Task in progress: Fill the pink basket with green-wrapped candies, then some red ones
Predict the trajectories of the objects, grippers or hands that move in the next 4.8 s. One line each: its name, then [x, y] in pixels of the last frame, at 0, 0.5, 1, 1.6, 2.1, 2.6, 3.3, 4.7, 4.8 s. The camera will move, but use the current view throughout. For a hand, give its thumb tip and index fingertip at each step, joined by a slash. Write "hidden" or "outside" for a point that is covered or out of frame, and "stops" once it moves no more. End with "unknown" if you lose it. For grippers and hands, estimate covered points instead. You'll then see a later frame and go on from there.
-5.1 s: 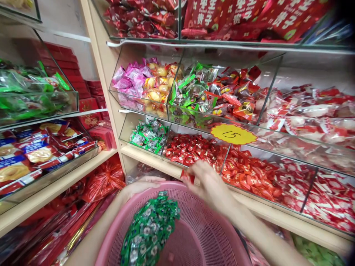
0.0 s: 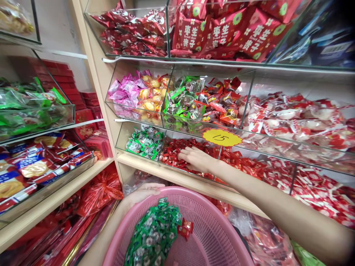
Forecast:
pink plastic basket: [177, 238] [178, 239] [178, 244] [179, 251] [180, 252] [180, 251] [180, 252] stops
red-wrapped candy: hidden [186, 160] [179, 188] [185, 218] [187, 221] stops
right hand: [188, 165]/[180, 161] [188, 166]/[183, 161] [186, 194]/[181, 188] [192, 217]/[186, 215] [191, 226]/[188, 217] [188, 226]/[187, 218] [191, 228]/[188, 225] [195, 220]/[192, 224] [194, 221]/[192, 226]

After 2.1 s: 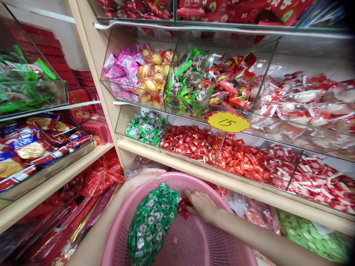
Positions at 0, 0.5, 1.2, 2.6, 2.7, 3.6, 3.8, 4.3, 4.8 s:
pink plastic basket: [179, 228] [179, 228] [179, 229] [179, 230] [180, 230] [180, 231] [179, 231] [179, 228] [179, 219]
red-wrapped candy: [186, 202] [185, 202] [183, 203] [186, 203] [185, 203] [182, 207] [181, 208] [181, 208] [186, 205]
right hand: [189, 207]/[187, 199] [186, 207]/[186, 200] [189, 208]/[187, 206] [193, 202]/[190, 205] [193, 203]/[191, 207] [188, 210]/[187, 215] [185, 218]/[185, 215] [184, 213]/[183, 206] [194, 145]/[195, 141]

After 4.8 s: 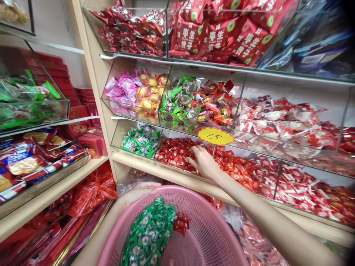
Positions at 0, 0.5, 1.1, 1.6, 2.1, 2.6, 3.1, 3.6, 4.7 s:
pink plastic basket: [174, 237] [174, 236] [174, 238] [174, 238] [174, 236] [174, 234] [176, 244] [175, 246] [176, 251]
right hand: [188, 158]/[189, 154] [186, 159]/[187, 149] [186, 162]/[186, 151] [185, 162]/[184, 150] [189, 158]/[184, 146] [185, 158]/[179, 150] [183, 158]/[177, 151] [182, 159]/[176, 150] [184, 241]/[172, 228]

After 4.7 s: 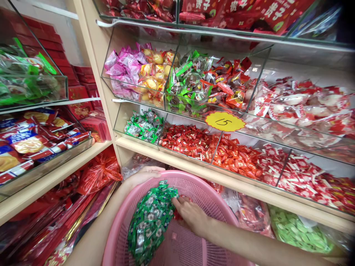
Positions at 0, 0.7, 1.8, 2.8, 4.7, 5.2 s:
right hand: [185, 219]/[174, 207] [189, 215]/[178, 204] [186, 193]/[179, 183] [203, 153]/[201, 151] [192, 156]/[193, 145] [194, 156]/[193, 144]

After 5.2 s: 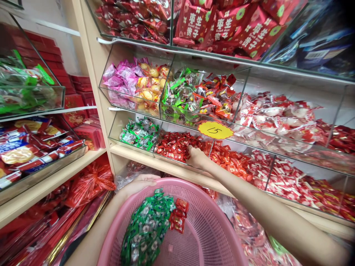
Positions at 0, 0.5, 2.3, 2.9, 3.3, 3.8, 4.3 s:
red-wrapped candy: hidden [193, 150] [183, 204] [187, 199] [193, 208] [191, 223] [192, 226]
right hand: [189, 163]/[188, 151] [190, 158]/[190, 145] [184, 216]/[182, 207] [188, 208]/[186, 200] [195, 216]/[190, 204] [194, 234]/[187, 208] [197, 233]/[197, 230]

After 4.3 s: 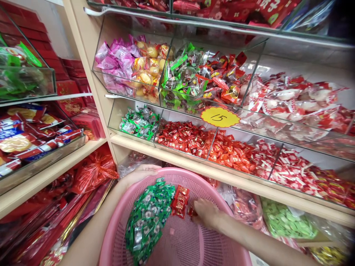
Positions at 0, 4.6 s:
right hand: [197, 218]/[197, 216] [188, 174]/[183, 163]

